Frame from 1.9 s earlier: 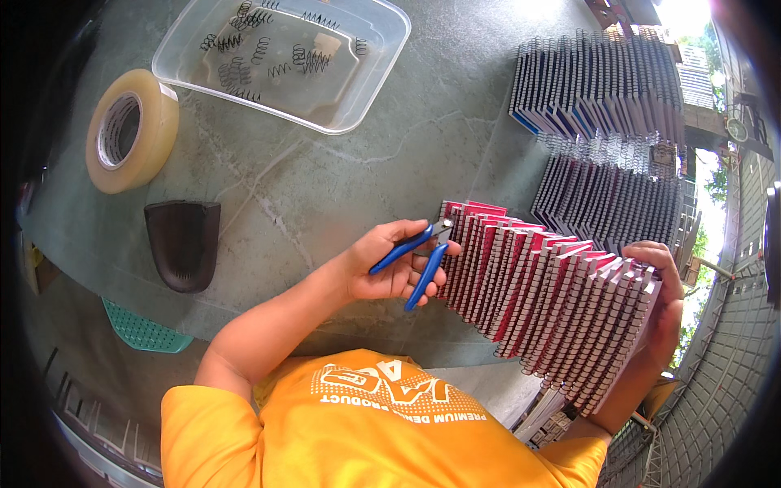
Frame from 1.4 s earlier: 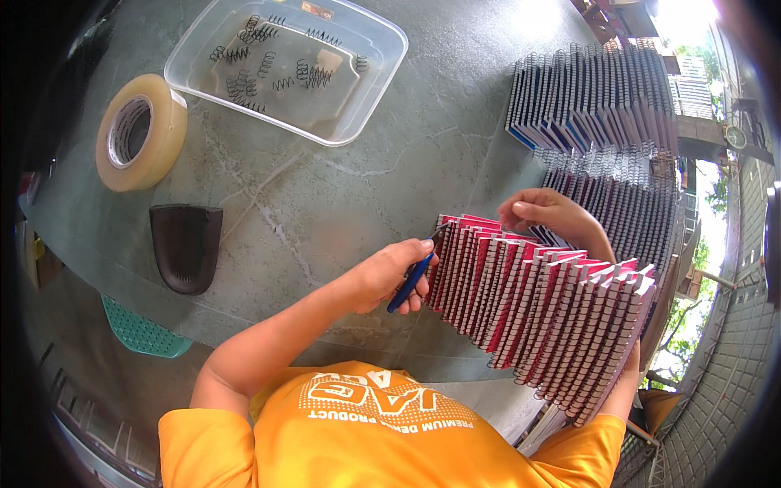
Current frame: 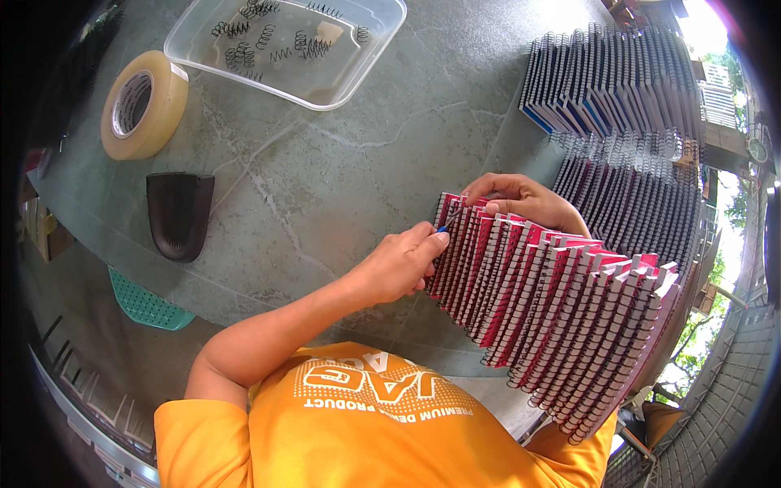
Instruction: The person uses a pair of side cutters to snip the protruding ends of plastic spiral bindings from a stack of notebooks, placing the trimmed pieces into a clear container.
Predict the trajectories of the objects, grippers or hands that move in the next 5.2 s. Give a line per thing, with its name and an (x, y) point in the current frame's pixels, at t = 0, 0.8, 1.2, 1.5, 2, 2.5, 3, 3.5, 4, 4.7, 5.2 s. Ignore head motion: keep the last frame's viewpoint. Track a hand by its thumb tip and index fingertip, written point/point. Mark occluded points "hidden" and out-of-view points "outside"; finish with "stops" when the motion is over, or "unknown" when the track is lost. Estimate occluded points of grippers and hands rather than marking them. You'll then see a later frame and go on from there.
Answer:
blue-handled side cutters: (442, 231) (431, 253) (433, 255) (443, 233) (435, 258) (435, 238) (438, 239) (441, 236) (441, 230) (383, 203) (432, 230)
left hand: (439, 234)/(432, 257) (433, 229)/(434, 255) (438, 232)/(432, 256) (440, 235)/(427, 254) (437, 226)/(437, 254) (442, 236)/(434, 240) (446, 238)/(433, 248) (450, 241)/(432, 244) (443, 236)/(431, 252) (380, 260)/(387, 200) (429, 244)/(419, 221)

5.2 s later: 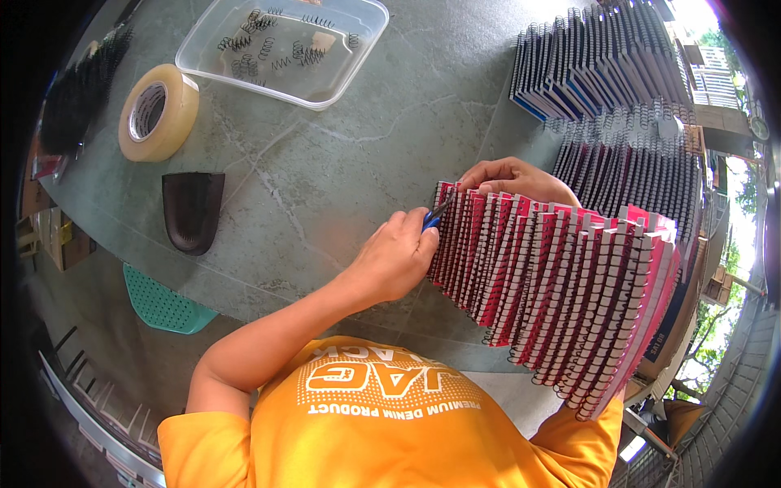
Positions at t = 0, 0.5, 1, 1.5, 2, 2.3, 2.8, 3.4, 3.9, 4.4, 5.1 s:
blue-handled side cutters: (432, 218) (437, 219) (434, 214) (441, 209) (432, 203) (438, 193) (434, 207) (437, 204) (439, 207) (443, 208) (384, 217)
left hand: (429, 231)/(420, 212) (434, 232)/(422, 215) (431, 222)/(423, 211) (435, 214)/(422, 227) (421, 221)/(425, 186) (404, 206)/(429, 175) (423, 226)/(417, 198) (440, 211)/(429, 206) (438, 213)/(430, 215) (422, 228)/(427, 193) (399, 201)/(384, 177)
right hand: (476, 185)/(460, 192) (478, 185)/(461, 191) (475, 185)/(459, 188) (476, 185)/(460, 191) (477, 190)/(463, 193) (475, 186)/(460, 189) (501, 172)/(480, 173) (672, 331)/(679, 229) (586, 320)/(641, 208) (581, 334)/(636, 215) (586, 328)/(646, 206)

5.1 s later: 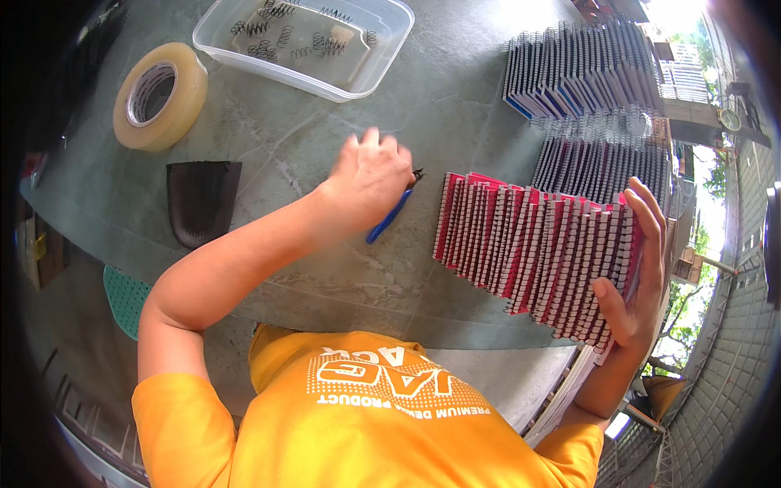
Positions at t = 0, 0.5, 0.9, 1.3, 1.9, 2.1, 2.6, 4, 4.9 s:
blue-handled side cutters: (395, 207) (419, 195) (435, 229) (433, 223) (431, 220) (430, 217) (430, 218) (429, 215) (431, 208)
left hand: (410, 192)/(394, 170) (419, 219)/(409, 195) (446, 210)/(446, 227) (441, 198)/(449, 221) (440, 196)/(454, 221) (438, 195)/(455, 220) (443, 198)/(448, 219) (435, 195)/(450, 221) (440, 190)/(452, 217)

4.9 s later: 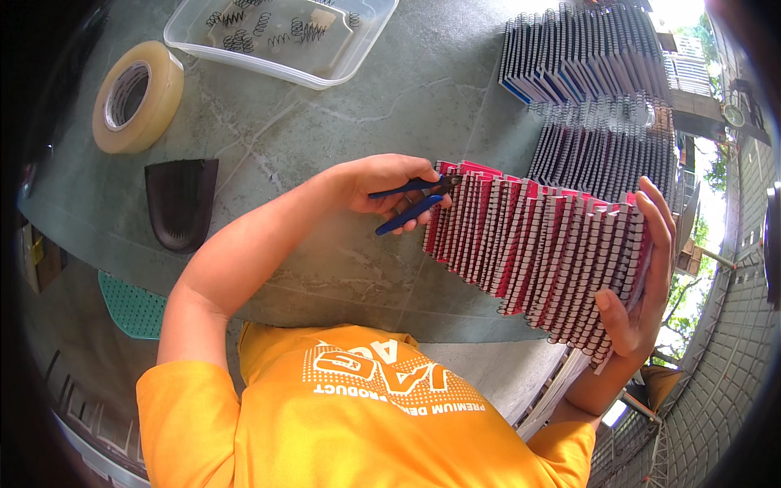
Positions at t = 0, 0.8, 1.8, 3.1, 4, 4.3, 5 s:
blue-handled side cutters: (421, 198) (422, 204) (444, 187) (425, 205) (438, 216) (450, 187) (459, 197)
left hand: (430, 179)/(443, 206) (433, 182)/(440, 206) (441, 195)/(419, 192) (435, 178)/(440, 207) (448, 186)/(449, 218) (453, 199)/(431, 184) (463, 201)/(444, 215)

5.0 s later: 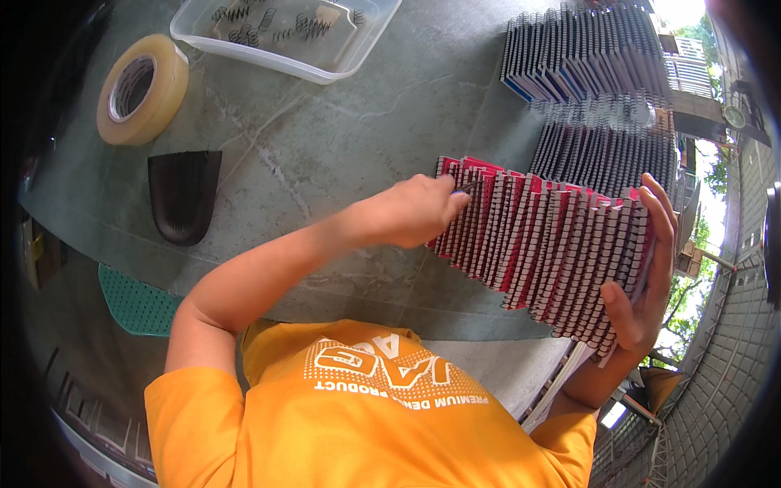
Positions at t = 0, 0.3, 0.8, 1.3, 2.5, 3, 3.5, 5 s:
blue-handled side cutters: (461, 192) (426, 221) (438, 203) (456, 215) (468, 217) (473, 209) (475, 201) (489, 224)
left hand: (465, 196)/(446, 210) (466, 189)/(445, 209) (478, 181)/(456, 196) (482, 180)/(465, 213) (491, 184)/(478, 212) (499, 171)/(490, 221) (496, 168)/(501, 221) (519, 194)/(494, 223)

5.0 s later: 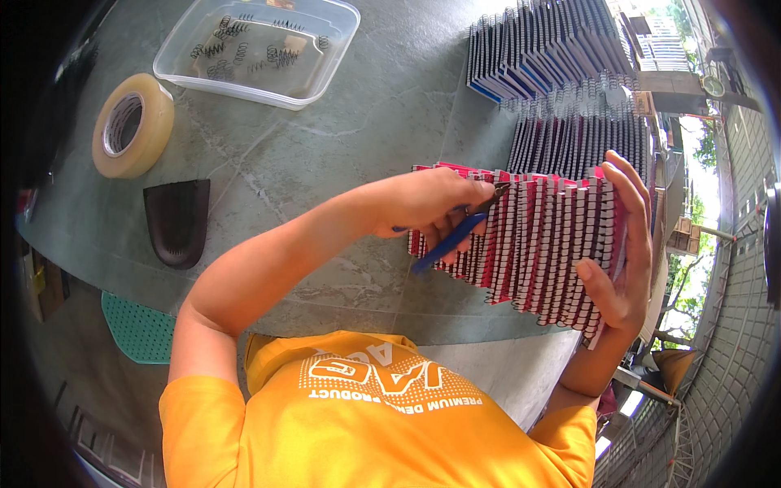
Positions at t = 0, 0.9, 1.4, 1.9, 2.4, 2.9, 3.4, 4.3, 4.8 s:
blue-handled side cutters: (464, 223) (470, 233) (468, 230) (477, 219) (487, 201) (571, 217) (495, 189) (492, 223) (506, 187)
left hand: (489, 191)/(469, 222) (490, 192)/(486, 243) (495, 192)/(473, 226) (513, 192)/(487, 225) (515, 249)/(480, 216) (582, 246)/(575, 219) (522, 211)/(497, 215) (507, 187)/(508, 223) (522, 196)/(491, 193)
right hand: (581, 265)/(609, 166) (581, 265)/(609, 167) (580, 266)/(609, 171) (572, 265)/(604, 169) (676, 260)/(665, 167) (633, 188)/(621, 158) (630, 205)/(631, 183) (595, 180)/(589, 175) (593, 176)/(586, 174)

